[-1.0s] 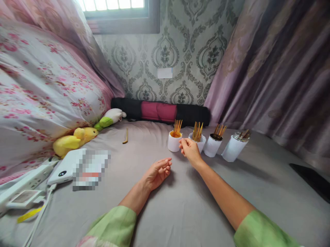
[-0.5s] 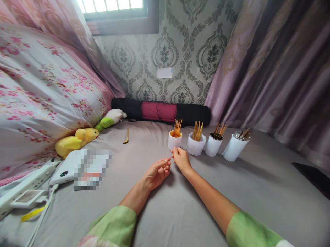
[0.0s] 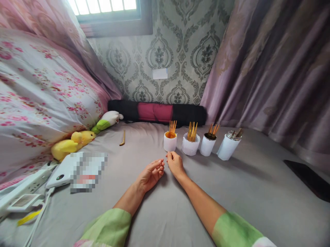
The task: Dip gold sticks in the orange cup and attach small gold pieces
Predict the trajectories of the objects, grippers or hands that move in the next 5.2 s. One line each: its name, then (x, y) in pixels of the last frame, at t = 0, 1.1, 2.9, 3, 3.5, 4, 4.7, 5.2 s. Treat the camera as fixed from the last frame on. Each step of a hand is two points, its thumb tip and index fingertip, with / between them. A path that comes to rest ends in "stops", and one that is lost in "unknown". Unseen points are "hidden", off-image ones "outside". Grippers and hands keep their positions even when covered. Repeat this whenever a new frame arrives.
left hand: (162, 162)/(163, 160) (155, 153)/(154, 153) (122, 142)/(122, 142) (122, 142)/(121, 142) (127, 142)/(124, 140) (128, 143)/(125, 142) (127, 147)/(125, 141) (129, 145)/(126, 139)

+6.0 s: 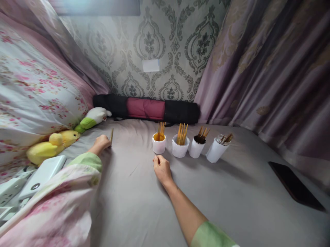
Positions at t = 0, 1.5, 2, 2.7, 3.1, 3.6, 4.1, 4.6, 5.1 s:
small gold fork: (112, 137) hidden (113, 135) (117, 136) (125, 141) (135, 146) (139, 151) (141, 151) (152, 154)
right hand: (156, 157)/(153, 162) (156, 157)/(153, 162) (156, 157)/(153, 162) (156, 157)/(153, 162) (156, 157)/(153, 162) (156, 156)/(153, 161) (155, 155)/(152, 160) (155, 153)/(152, 157) (157, 148)/(154, 154)

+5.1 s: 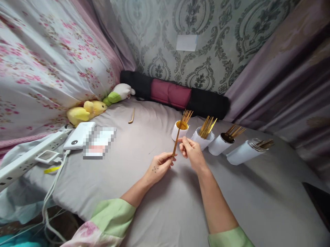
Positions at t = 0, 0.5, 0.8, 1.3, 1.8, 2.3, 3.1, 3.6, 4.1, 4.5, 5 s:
small gold fork: (176, 141) (182, 146) (181, 146) (180, 146) (175, 145) (173, 145) (178, 144) (181, 146) (184, 148) (185, 147) (188, 149)
left hand: (174, 159)/(178, 154) (177, 165)/(183, 162) (178, 167)/(183, 164) (181, 168)/(183, 166) (181, 169)/(183, 168) (180, 166)/(180, 165) (175, 160)/(177, 159) (174, 160)/(177, 156) (172, 164)/(177, 155) (174, 165)/(179, 156) (176, 167)/(179, 158)
right hand: (184, 137)/(178, 142) (183, 137)/(179, 144) (180, 140)/(178, 145) (177, 144)/(176, 146) (174, 148)/(172, 150) (174, 149)/(170, 152) (179, 147)/(173, 147) (182, 146)/(177, 147) (185, 144)/(181, 144) (188, 143)/(184, 143) (199, 135)/(195, 135)

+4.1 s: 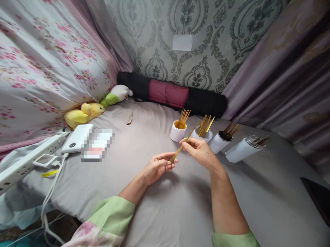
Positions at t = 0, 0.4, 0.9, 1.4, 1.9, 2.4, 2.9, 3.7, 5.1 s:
small gold fork: (182, 147) (183, 147) (186, 148) (189, 147) (189, 148) (188, 147) (201, 132) (197, 116) (186, 121)
left hand: (171, 163)/(176, 155) (173, 164)/(177, 156) (174, 166)/(178, 157) (175, 167)/(179, 158) (175, 166)/(178, 158) (172, 159)/(173, 158) (166, 152)/(168, 152) stops
right hand: (183, 143)/(179, 143) (185, 142)/(182, 142) (197, 134)/(193, 134) (208, 131)/(203, 131) (210, 131)/(206, 133) (210, 130)/(206, 133) (228, 116)/(224, 119) (219, 100)/(215, 103) (194, 113)/(190, 115)

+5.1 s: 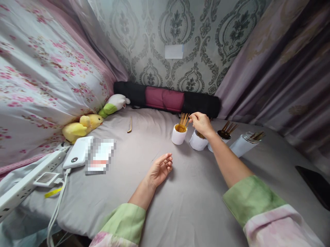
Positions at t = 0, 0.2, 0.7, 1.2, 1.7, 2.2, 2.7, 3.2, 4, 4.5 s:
right hand: (193, 116)/(189, 118) (192, 116)/(189, 118) (191, 116)/(187, 118) (191, 117)/(188, 119) (193, 117)/(189, 119) (197, 117)/(193, 119) (200, 119)/(196, 122) (198, 127)/(194, 131) (182, 144)/(178, 149) (179, 149)/(176, 155)

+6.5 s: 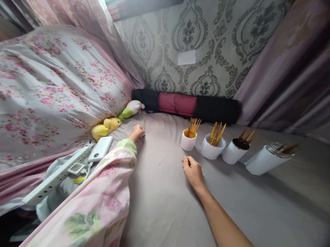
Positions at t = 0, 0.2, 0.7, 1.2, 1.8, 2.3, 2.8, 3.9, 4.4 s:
left hand: (143, 134)/(143, 133) (143, 135)/(142, 134) (142, 136)/(142, 136) (142, 135)/(142, 134) (142, 135)/(142, 133) (142, 135)/(142, 134) (141, 135)/(142, 134) (149, 131)/(147, 130) (151, 132)/(151, 131)

